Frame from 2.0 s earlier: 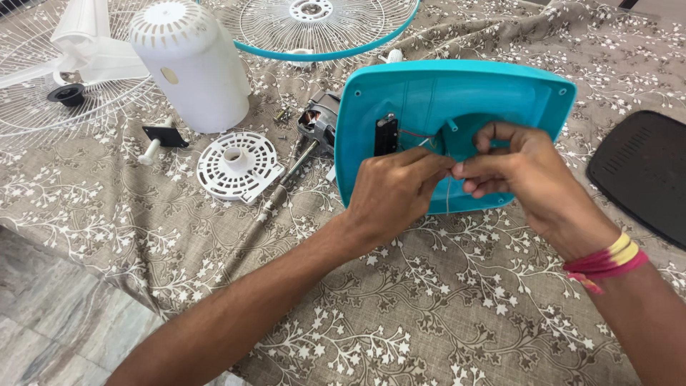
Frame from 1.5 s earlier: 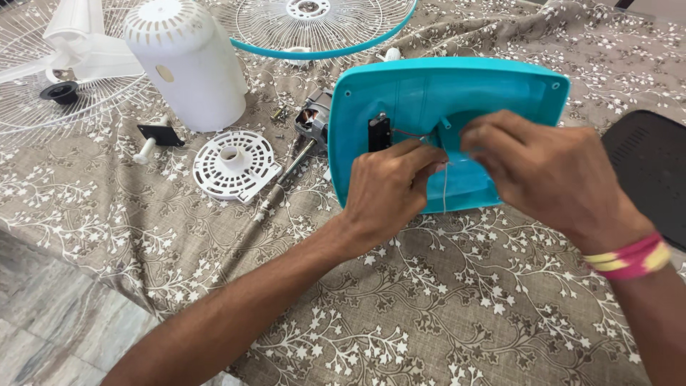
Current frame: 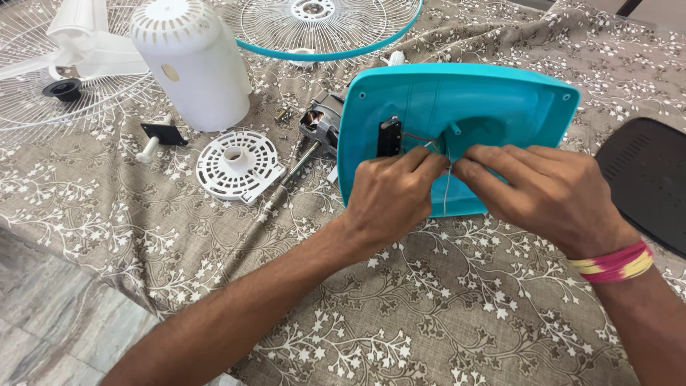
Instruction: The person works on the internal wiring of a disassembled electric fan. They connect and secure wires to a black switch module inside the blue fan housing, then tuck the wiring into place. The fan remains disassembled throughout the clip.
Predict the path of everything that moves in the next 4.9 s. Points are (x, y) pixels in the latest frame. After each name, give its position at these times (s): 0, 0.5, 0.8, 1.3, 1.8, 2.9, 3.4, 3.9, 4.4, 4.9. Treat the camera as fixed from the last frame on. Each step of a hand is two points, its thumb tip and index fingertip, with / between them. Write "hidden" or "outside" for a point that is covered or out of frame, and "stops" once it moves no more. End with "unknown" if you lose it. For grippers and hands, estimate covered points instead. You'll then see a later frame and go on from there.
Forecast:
white cylindrical capacitor with leads: hidden hidden hidden hidden hidden hidden (455, 213) (455, 216) (443, 207) (459, 199)
left hand: (427, 171)/(442, 160) (423, 175)/(435, 171) (425, 173)/(436, 168) (427, 173)/(438, 168) (426, 173)/(431, 170) (423, 169)/(435, 163) (450, 205)/(433, 181) (469, 253)/(443, 193) (439, 228)/(439, 183) (482, 228)/(454, 175)
right hand: (473, 175)/(465, 165) (462, 159)/(454, 179) (470, 160)/(484, 160) (460, 174)/(467, 165) (469, 153)/(463, 174) (452, 163)/(451, 166) (500, 142)/(497, 148) (493, 163)/(492, 162) (500, 144)/(520, 142) (485, 163)/(500, 159)

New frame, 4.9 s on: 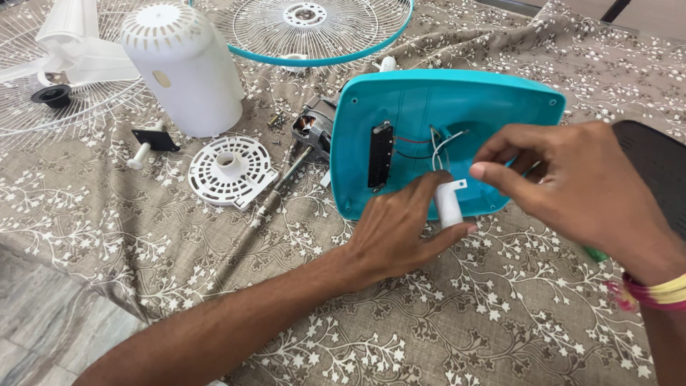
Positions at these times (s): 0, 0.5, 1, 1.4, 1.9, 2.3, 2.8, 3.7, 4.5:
white cylindrical capacitor with leads: (448, 204) (439, 195) (427, 175) (431, 168) (437, 178) (440, 176) (442, 162) (436, 161) (433, 161)
left hand: (470, 233)/(443, 181) (458, 220)/(446, 160) (439, 205)/(433, 188) (438, 198)/(429, 179) (437, 200)/(434, 156) (448, 200)/(433, 151) (452, 186)/(440, 139) (434, 163)/(437, 134) (438, 181)/(440, 136)
right hand: (472, 169)/(486, 165) (465, 173)/(479, 163) (450, 194)/(455, 177) (454, 165)/(454, 160) (455, 154)/(450, 146) (452, 155)/(471, 139) (443, 164)/(459, 138) (450, 158)/(459, 140) (459, 153)/(471, 143)

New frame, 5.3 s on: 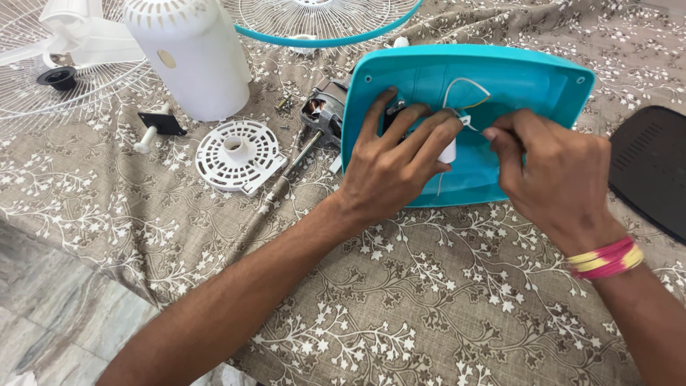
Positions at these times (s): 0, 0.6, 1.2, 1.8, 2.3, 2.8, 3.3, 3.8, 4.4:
left hand: (449, 166)/(456, 122) (446, 165)/(457, 120) (445, 165)/(456, 123) (447, 165)/(456, 124) (446, 163)/(456, 125) (439, 157)/(453, 123) (442, 161)/(452, 133) (442, 156)/(451, 130) (445, 161)/(450, 127)
right hand: (490, 129)/(499, 135) (495, 128)/(481, 157) (491, 152)/(498, 138) (486, 150)/(495, 141) (492, 139)/(491, 139) (487, 136)/(498, 130) (507, 103)/(520, 120) (513, 105)/(521, 115) (507, 110)/(515, 125)

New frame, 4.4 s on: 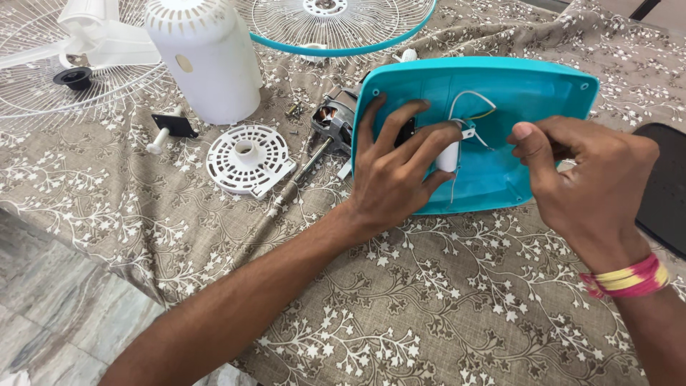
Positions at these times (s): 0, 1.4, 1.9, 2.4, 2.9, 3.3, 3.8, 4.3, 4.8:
white cylindrical capacitor with leads: (448, 154) (451, 187) (439, 192) (444, 195) stops
left hand: (453, 171)/(459, 138) (430, 208)/(460, 168) (402, 160)/(410, 157) (440, 193)/(439, 174) (437, 189)/(435, 179) (430, 176)/(432, 171) (423, 177)/(438, 172) (440, 179)/(424, 189) (444, 177)/(420, 191)
right hand: (517, 123)/(524, 138) (477, 221)/(460, 197) (478, 211)/(459, 200) (463, 185)/(454, 178) (452, 190)/(450, 180) (459, 182)/(454, 176) (456, 188)/(451, 178) stops

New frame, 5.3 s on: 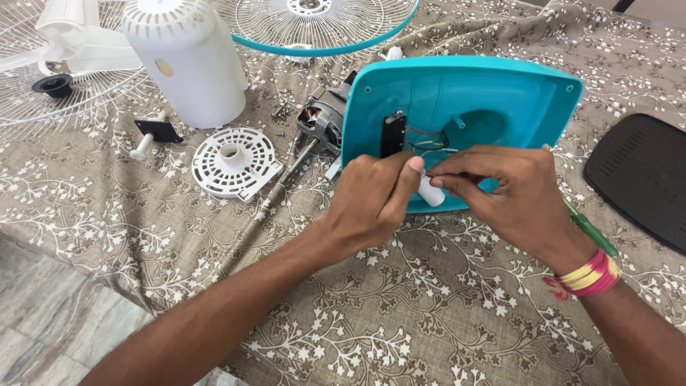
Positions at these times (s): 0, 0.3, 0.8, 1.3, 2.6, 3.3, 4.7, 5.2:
left hand: (418, 160)/(412, 185) (430, 181)/(419, 168) (423, 168)/(414, 170) (426, 162)/(406, 179) (424, 165)/(426, 199) (438, 174)/(428, 170) (430, 173)/(412, 180) (425, 173)/(413, 185)
right hand: (439, 180)/(434, 171) (441, 182)/(436, 175) (442, 183)/(437, 172) (440, 175)/(440, 163) (441, 174)/(440, 165) (449, 168)/(447, 160) (442, 169)/(444, 161) (440, 168)/(443, 159)

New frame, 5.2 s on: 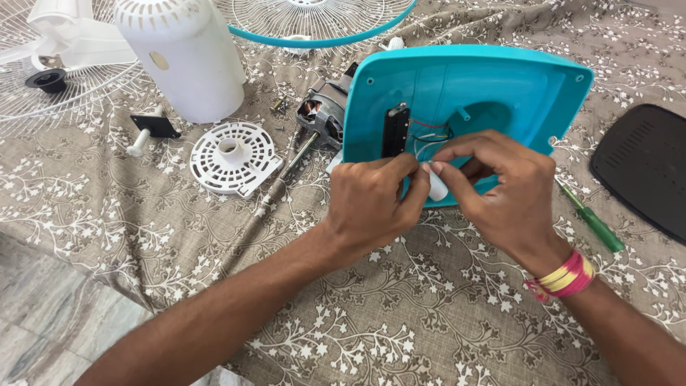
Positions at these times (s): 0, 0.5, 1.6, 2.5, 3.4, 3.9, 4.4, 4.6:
thin grey wire: (426, 162) (422, 144) (412, 142) (410, 144) (412, 148) stops
left hand: (423, 169)/(411, 181) (340, 91)/(324, 75) (391, 161)/(403, 93) (390, 156)/(405, 98) (400, 153)/(403, 96) (400, 142)/(401, 96) (393, 129)/(399, 96) (393, 129)/(396, 98)
right hand: (438, 164)/(442, 154) (429, 146)/(435, 142) (416, 150)/(423, 147) (416, 151)/(420, 145) (418, 155)/(421, 148) (410, 167)/(420, 147) (412, 159)/(413, 161) (406, 158)/(411, 163)

